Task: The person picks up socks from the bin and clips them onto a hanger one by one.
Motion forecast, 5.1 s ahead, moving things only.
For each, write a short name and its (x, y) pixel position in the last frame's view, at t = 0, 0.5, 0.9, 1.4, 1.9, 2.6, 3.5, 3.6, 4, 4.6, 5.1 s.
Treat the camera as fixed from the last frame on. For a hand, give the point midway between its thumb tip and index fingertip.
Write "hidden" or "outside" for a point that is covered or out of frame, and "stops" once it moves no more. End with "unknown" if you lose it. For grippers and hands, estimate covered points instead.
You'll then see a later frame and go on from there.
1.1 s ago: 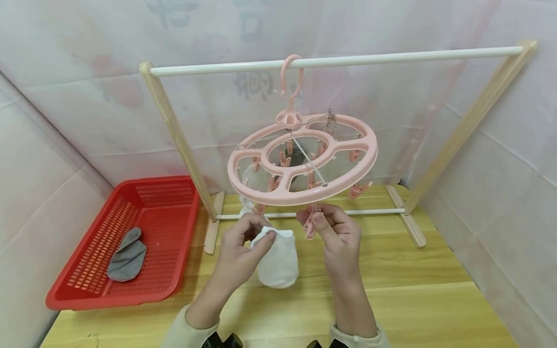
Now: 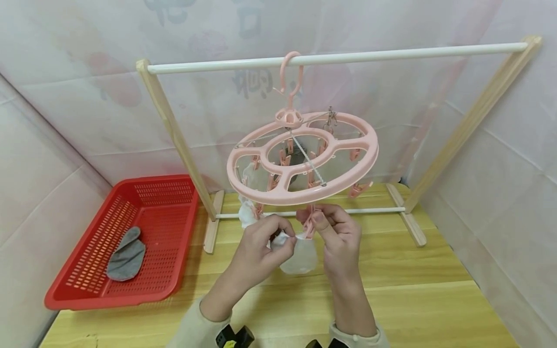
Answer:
white sock: (298, 254) (297, 252) (300, 251) (301, 250) (240, 249) stops
pink round clip hanger: (302, 156) (301, 156) (301, 157) (300, 154) (300, 155) (295, 157) (287, 158) (285, 158) (285, 158) (287, 158) (290, 158)
left hand: (300, 238) (298, 236) (307, 235) (309, 235) (294, 225) (282, 189) (286, 208) (291, 206) (300, 205) (285, 196) (281, 189)
right hand: (319, 212) (318, 213) (317, 214) (316, 211) (314, 210) (369, 198) (345, 183) (341, 189) (324, 200) (343, 184) (341, 187)

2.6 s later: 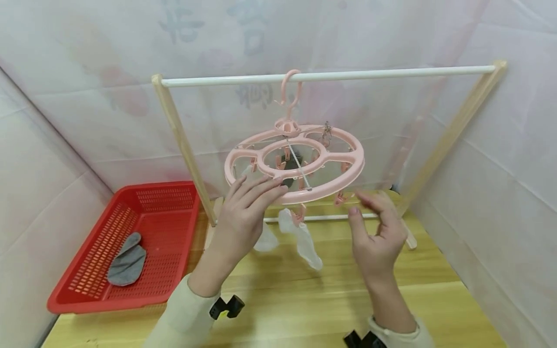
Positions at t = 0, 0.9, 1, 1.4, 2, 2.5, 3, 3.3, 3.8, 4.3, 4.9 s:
left hand: (282, 192) (287, 209) (292, 207) (299, 206) (286, 198) (281, 192) (280, 191) (280, 192) (280, 192) (283, 194) (279, 198)
right hand: (362, 199) (340, 186) (336, 191) (322, 201) (338, 187) (336, 189) (334, 214) (302, 218) (297, 213) (292, 214) (300, 215)

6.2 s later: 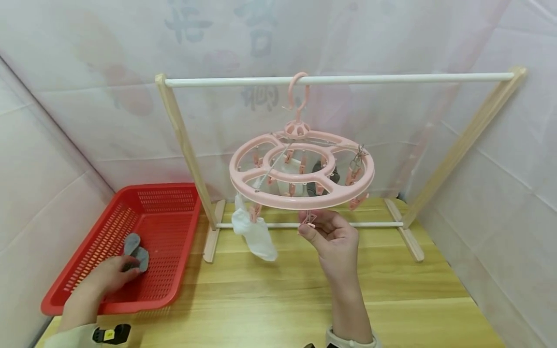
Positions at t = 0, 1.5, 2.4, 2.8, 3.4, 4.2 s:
gray sock: hidden (163, 244) (199, 246) (228, 253) (255, 258) (287, 253)

